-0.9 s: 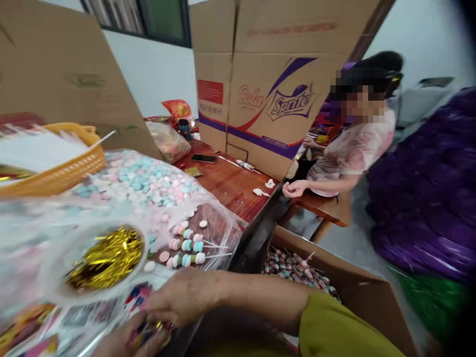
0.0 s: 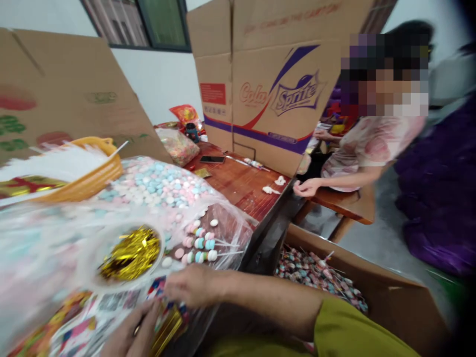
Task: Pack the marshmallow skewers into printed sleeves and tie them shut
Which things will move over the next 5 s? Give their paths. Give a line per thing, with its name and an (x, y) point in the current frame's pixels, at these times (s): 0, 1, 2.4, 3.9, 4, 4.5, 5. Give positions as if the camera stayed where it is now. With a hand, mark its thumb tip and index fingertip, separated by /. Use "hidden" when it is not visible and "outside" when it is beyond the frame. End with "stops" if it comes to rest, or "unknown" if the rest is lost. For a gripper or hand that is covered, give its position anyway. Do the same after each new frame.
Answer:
sleeved blue marshmallow skewer: (149, 322) outside outside outside outside outside outside
right hand: (171, 288)/(179, 291) (153, 290)/(158, 298) (131, 254)/(135, 258) (126, 344)/(132, 342) (132, 342)/(137, 341) (124, 349)/(125, 348) outside

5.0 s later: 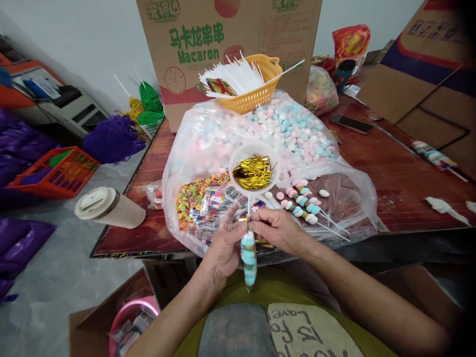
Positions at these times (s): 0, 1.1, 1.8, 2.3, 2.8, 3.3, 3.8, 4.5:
sleeved blue marshmallow skewer: (249, 258) (259, 193) (299, 210) hidden hidden hidden hidden hidden
printed clear plastic sleeve: hidden hidden hidden hidden (264, 224) (259, 228) (271, 232) (261, 230)
left hand: (251, 225)/(239, 206) (234, 215)/(238, 237) (290, 246)/(286, 250) (258, 206)/(250, 205) (258, 208)/(265, 202) (254, 200)/(252, 205) (276, 244)/(269, 250) (258, 222)/(259, 228)
right hand: (248, 225)/(256, 236) (251, 222)/(249, 230) (298, 229)/(294, 227) unknown

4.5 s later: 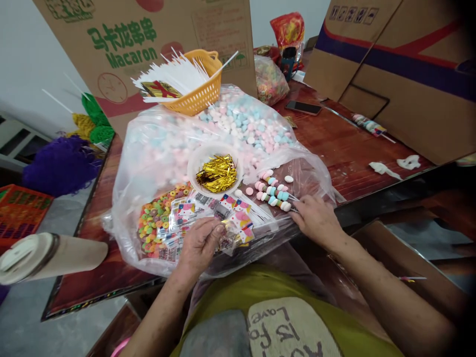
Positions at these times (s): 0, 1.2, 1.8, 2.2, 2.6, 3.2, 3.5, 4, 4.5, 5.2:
multicolored marshmallow skewer: (274, 201) (253, 232) (245, 239) (244, 243) (249, 233) (245, 240) (243, 244) (249, 228) (245, 251) (241, 234)
printed clear plastic sleeve: (227, 236) (224, 241) (232, 250) (230, 249) (239, 241) (231, 248) (231, 247) (232, 229) (236, 248) (233, 235)
left hand: (221, 229)/(226, 233) (225, 236)/(226, 223) (244, 287)/(235, 266) (241, 286)/(237, 259) (250, 261)/(246, 212) (246, 280)/(230, 272) (245, 274)/(234, 257) (250, 242)/(225, 231) (261, 280)/(244, 259) (230, 237)/(229, 230)
right hand: (285, 209)/(289, 212) (289, 229)/(280, 230) (274, 217)/(268, 218) (278, 228)/(269, 229) (276, 226)/(269, 227) (275, 225)/(269, 224) (268, 235)/(266, 235) (280, 220)/(278, 224) (263, 248)/(260, 245) (267, 231)/(266, 237)

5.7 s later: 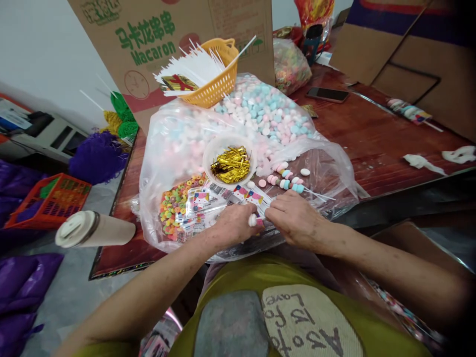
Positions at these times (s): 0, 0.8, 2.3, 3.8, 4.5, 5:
multicolored marshmallow skewer: (252, 220) (247, 212) (247, 210) (243, 216) (249, 216) (244, 217)
printed clear plastic sleeve: (255, 224) (245, 215) (241, 213) (238, 217) (247, 221) (241, 219)
left hand: (263, 231)/(256, 219) (240, 217)/(240, 208) (238, 219)/(232, 212) (252, 227)/(255, 220) (246, 210)/(248, 213) (233, 225)/(239, 216)
right hand: (275, 219)/(274, 222) (285, 210)/(286, 217) (288, 202)/(293, 211) (272, 214)/(273, 220) (276, 213)/(277, 219) (289, 210)/(295, 219)

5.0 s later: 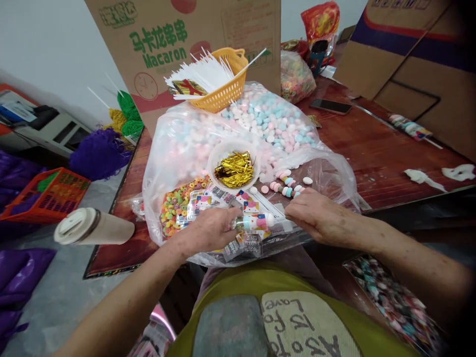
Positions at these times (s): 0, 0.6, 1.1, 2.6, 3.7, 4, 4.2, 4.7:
multicolored marshmallow skewer: (247, 223) (246, 212) (249, 223) (228, 234) (215, 238) (198, 242) (199, 243) (226, 238)
printed clear plastic sleeve: (244, 224) (246, 213) (252, 224) (228, 235) (215, 240) (199, 244) (199, 245) (226, 238)
left hand: (236, 230)/(242, 222) (244, 221)/(244, 207) (262, 239)/(259, 209) (246, 217)/(246, 218) (233, 188)/(237, 189) (229, 211)/(238, 215) (233, 207)/(238, 213) (243, 202)/(245, 207)
right hand: (293, 218)/(298, 228) (278, 211)/(286, 221) (265, 224)/(267, 228) (268, 199)/(277, 212) (255, 192)/(264, 205) (253, 191)/(263, 203) (250, 193)/(262, 205) (245, 190)/(256, 202)

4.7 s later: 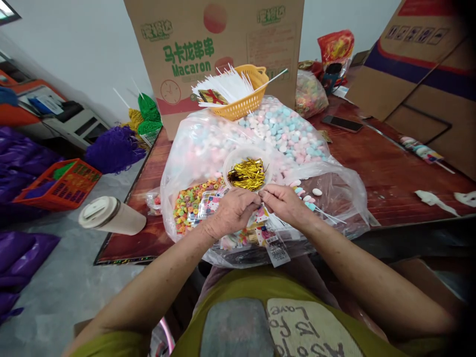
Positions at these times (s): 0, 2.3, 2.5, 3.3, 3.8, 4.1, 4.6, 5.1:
multicolored marshmallow skewer: (239, 236) (218, 221) (219, 224) (216, 228) (212, 227) (220, 225) (223, 219) (229, 219)
printed clear plastic sleeve: (239, 236) (218, 223) (219, 227) (216, 229) (212, 229) (220, 227) (223, 220) (229, 220)
gold twist tie: hidden hidden hidden hidden (245, 162) (246, 164) (249, 181) (244, 193)
left hand: (258, 203)/(259, 209) (223, 202)/(224, 205) (225, 202)/(225, 204) (221, 208)/(220, 211) (218, 207)/(217, 211) (224, 204)/(225, 209) (224, 196)/(225, 198) (227, 192)/(234, 194)
right hand: (261, 193)/(270, 205) (246, 174)/(245, 178) (247, 179)/(246, 186) (249, 168)/(246, 171) (242, 163)/(243, 165) (245, 166)/(245, 163) (253, 169)/(248, 157) (254, 180)/(250, 155)

